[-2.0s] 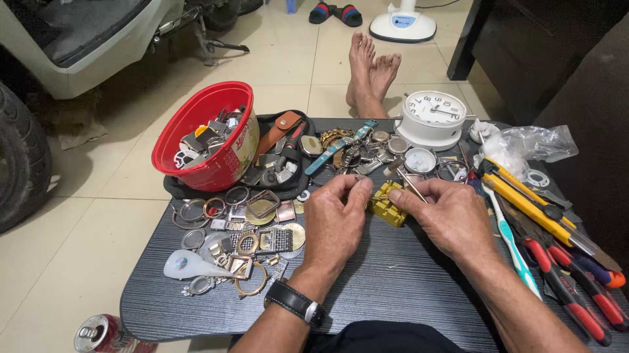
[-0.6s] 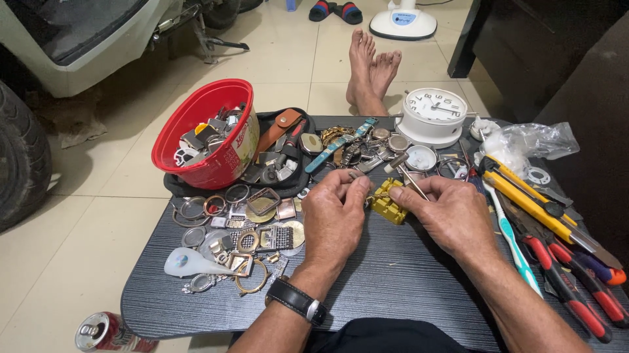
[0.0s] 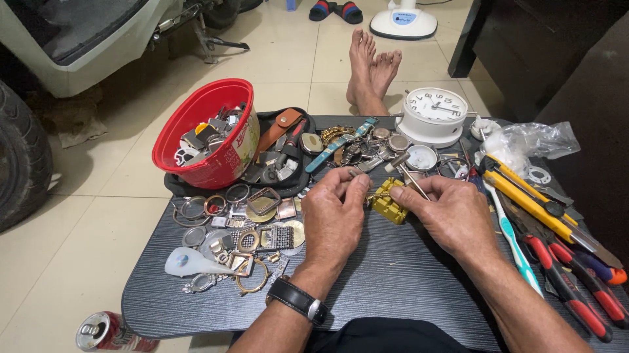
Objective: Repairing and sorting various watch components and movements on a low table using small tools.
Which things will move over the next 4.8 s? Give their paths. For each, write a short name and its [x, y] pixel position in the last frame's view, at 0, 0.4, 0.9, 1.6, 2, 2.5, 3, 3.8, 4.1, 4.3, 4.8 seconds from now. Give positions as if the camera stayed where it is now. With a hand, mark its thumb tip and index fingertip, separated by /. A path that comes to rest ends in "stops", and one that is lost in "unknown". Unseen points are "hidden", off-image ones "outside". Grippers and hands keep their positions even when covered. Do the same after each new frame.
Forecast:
left hand: [365, 181]/[366, 180] [367, 182]/[370, 181] [359, 193]/[369, 187] [367, 204]/[373, 198] [366, 199]/[371, 194] [366, 199]/[370, 194] [352, 183]/[363, 166] [369, 183]/[368, 179] [365, 184]/[368, 181] stops

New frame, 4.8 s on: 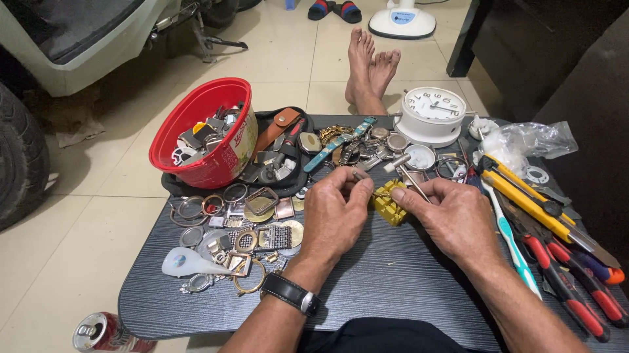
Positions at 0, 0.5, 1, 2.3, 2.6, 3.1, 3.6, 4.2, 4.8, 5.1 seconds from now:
small metal pin punch: [358, 176] [360, 176] [358, 181] [358, 189] [353, 181] [360, 181] [360, 177] stops
left hand: [365, 184]/[369, 184] [367, 183]/[372, 189] [364, 192]/[372, 191] [368, 199]/[367, 195] [360, 188]/[360, 184] [372, 182]/[375, 189] [372, 178]/[374, 192] stops

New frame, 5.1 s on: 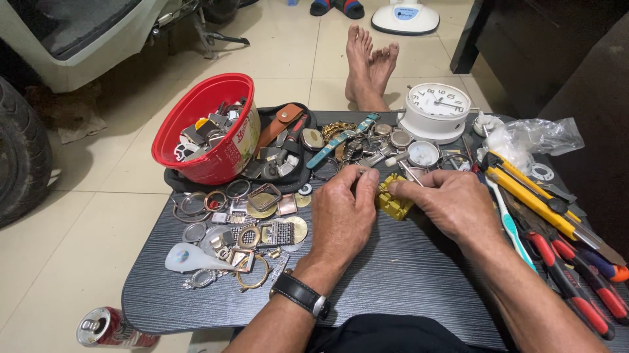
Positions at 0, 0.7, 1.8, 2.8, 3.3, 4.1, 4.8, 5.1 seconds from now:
small metal pin punch: [360, 174] [364, 174] [353, 181] [377, 183] [383, 185] [379, 182] [383, 180] [378, 175]
left hand: [372, 173]/[376, 182] [375, 176]/[381, 182] [365, 180]/[371, 190] [381, 185]/[381, 196] [385, 195]/[388, 196] [381, 189]/[383, 187] [381, 190]/[385, 180] [376, 180]/[384, 174]
right hand: [392, 193]/[411, 197] [392, 193]/[414, 192] [394, 206]/[411, 197] [395, 206]/[409, 201] [428, 194]/[422, 182] [403, 200]/[408, 198] [399, 197]/[407, 200] [393, 198]/[407, 205]

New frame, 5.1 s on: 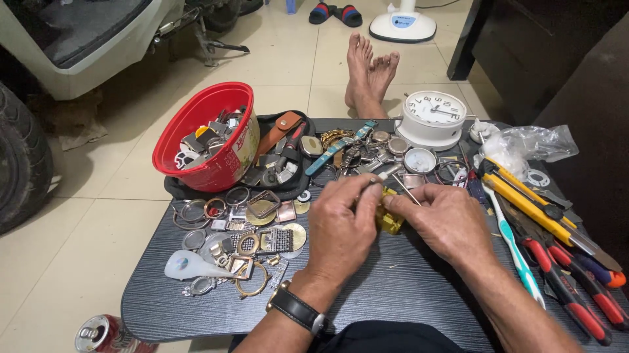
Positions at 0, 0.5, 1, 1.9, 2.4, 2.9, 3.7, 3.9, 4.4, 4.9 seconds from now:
small metal hammer: [408, 191] [409, 193] [410, 193] [410, 194] [413, 196] [414, 196] [415, 195] [417, 195] [422, 165] [415, 182]
yellow slotted band holder block: [390, 214] [387, 211] [387, 212] [387, 212] [391, 201] [393, 200] [396, 199] [398, 201] stops
thin gold watch band: [384, 204] [381, 204] [381, 204] [380, 206] [386, 201] [389, 200] [392, 198] [395, 199] stops
small metal pin punch: [374, 182] hidden hidden hidden hidden hidden [371, 178] [375, 178] [386, 176] [388, 183]
left hand: [373, 187]/[380, 182] [369, 187]/[373, 185] [371, 190]/[374, 187] [370, 190]/[372, 188] [367, 187]/[371, 186] [369, 186]/[371, 185] [375, 184]/[376, 182] [382, 182]/[384, 179] [389, 187]/[387, 183] [387, 192]/[387, 194]
right hand: [390, 205]/[404, 212] [392, 206]/[404, 213] [393, 207]/[403, 212] [392, 213]/[405, 210] [383, 223]/[406, 192] [384, 224]/[407, 192] [387, 223]/[409, 195] [390, 222]/[410, 202] [433, 177]/[429, 169] [425, 192]/[420, 183]

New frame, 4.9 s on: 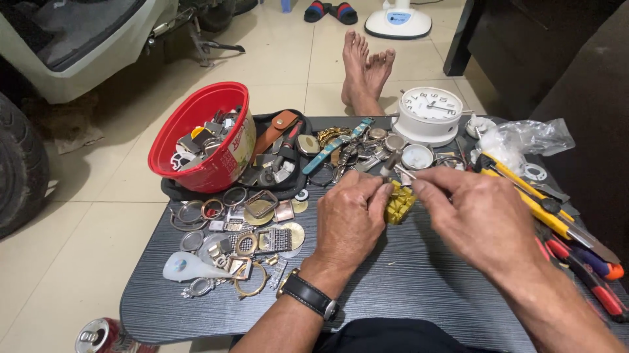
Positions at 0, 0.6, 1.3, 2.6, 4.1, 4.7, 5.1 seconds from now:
small metal hammer: [414, 177] [411, 184] [411, 184] [426, 182] stops
left hand: [386, 188]/[386, 190] [386, 187]/[387, 186] [367, 182]/[367, 164] [375, 195]/[377, 197] [378, 179]/[379, 173] stops
right hand: [424, 188]/[419, 179] [408, 201]/[409, 201] [408, 204]/[409, 201] [433, 197]/[432, 193] [413, 205]/[417, 200] stops

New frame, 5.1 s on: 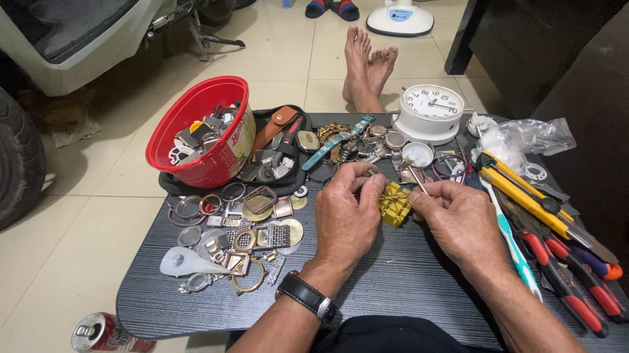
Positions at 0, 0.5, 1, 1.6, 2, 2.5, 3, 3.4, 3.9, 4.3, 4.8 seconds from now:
small metal hammer: [420, 183] [419, 184] [416, 182] [441, 163] [441, 160] [453, 148] [442, 166] [459, 148] [461, 149] [436, 180] [420, 183]
yellow slotted band holder block: [394, 205] [397, 206] [404, 210] [406, 208] [406, 208] [406, 208] [406, 208] [406, 208] [406, 208] [406, 208] [399, 208]
small metal pin punch: hidden hidden [395, 175] [398, 181] [399, 178] [399, 180] [399, 179] [400, 181] [402, 180] [400, 183] [373, 172]
left hand: [379, 178]/[378, 172] [389, 181]/[387, 171] [397, 185]/[393, 173] [398, 191]/[397, 186] [397, 189]/[396, 186] [399, 190]/[396, 188] [399, 189]/[396, 186] [398, 191]/[397, 189] [400, 190]/[397, 187] [398, 192]/[397, 190] [380, 188]/[380, 175]
right hand: [411, 204]/[413, 198] [414, 204]/[414, 200] [418, 196]/[410, 192] [456, 179]/[455, 165] [454, 179]/[455, 163] [461, 164]/[463, 146] [451, 180]/[447, 177] [471, 165]/[467, 154] [472, 166]/[467, 159] [451, 195]/[442, 193] [416, 200]/[413, 214]

